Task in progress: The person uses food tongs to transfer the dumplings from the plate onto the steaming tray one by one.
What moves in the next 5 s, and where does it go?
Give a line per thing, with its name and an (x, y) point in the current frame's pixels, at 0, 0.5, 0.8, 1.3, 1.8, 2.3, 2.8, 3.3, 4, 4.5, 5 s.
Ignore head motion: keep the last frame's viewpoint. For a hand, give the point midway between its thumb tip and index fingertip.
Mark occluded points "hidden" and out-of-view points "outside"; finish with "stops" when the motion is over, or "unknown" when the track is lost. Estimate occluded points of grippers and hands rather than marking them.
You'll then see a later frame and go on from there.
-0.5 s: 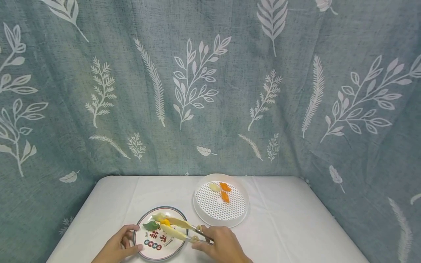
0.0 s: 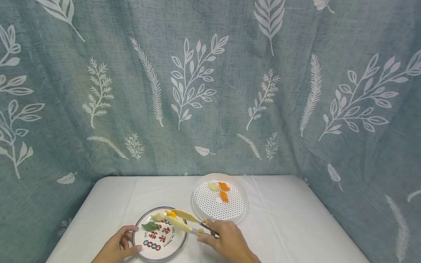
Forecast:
metal tongs with pale yellow tips: (194, 226) (206, 215) (211, 212) (223, 204) (227, 205) (228, 205) (228, 204) (218, 206) (194, 219) (183, 224) (179, 223)
yellow dumpling: (172, 214) (185, 200) (192, 197) (206, 191) (214, 193) (215, 195) (215, 196) stops
right hand: (207, 232) (218, 215) (224, 213) (234, 206) (237, 206) (237, 206) (237, 205) (226, 208) (205, 221) (197, 226) (192, 224)

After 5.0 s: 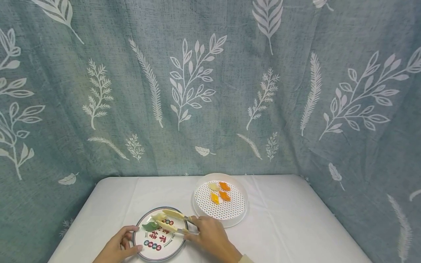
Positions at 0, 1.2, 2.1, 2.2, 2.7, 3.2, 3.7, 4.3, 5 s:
metal tongs with pale yellow tips: (180, 224) (181, 222) (192, 214) (195, 213) (207, 206) (217, 201) stops
pale cream dumpling: (159, 217) (161, 214) (173, 205) (176, 203) (189, 194) (201, 189) (202, 189) (203, 190) (201, 194)
right hand: (192, 224) (194, 223) (205, 216) (207, 214) (218, 208) (228, 205) (227, 202) stops

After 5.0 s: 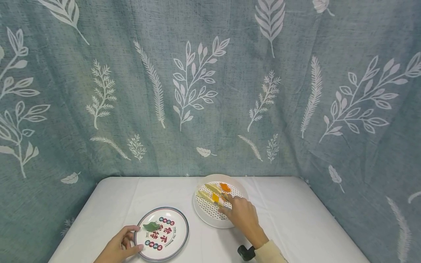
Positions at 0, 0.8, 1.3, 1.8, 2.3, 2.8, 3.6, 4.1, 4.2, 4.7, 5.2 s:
metal tongs with pale yellow tips: (218, 199) (205, 207) (196, 217) (187, 225) (179, 230) (173, 233) (176, 230) (186, 225) (189, 224) (208, 218) (226, 217)
green dumpling: (152, 227) (152, 227) (152, 227) (152, 227) (152, 227) (152, 227) (154, 222) (164, 216) (168, 214) (187, 206) (206, 204)
right hand: (226, 200) (215, 211) (206, 218) (199, 229) (191, 231) (186, 232) (187, 230) (199, 226) (202, 225) (219, 220) (236, 220)

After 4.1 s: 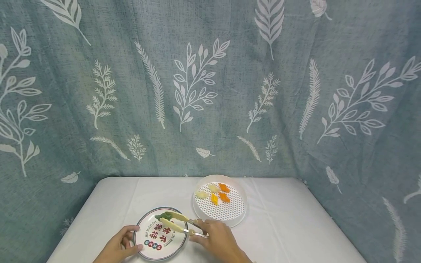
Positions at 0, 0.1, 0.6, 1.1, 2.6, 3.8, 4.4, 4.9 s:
metal tongs with pale yellow tips: (185, 225) (189, 224) (207, 218) (225, 217) (239, 212) (215, 225) (200, 236) (196, 237)
green dumpling: (164, 216) (167, 214) (187, 206) (205, 204) (222, 207) stops
right hand: (198, 226) (201, 225) (218, 220) (235, 219) (250, 213) (225, 229) (214, 242) (210, 239)

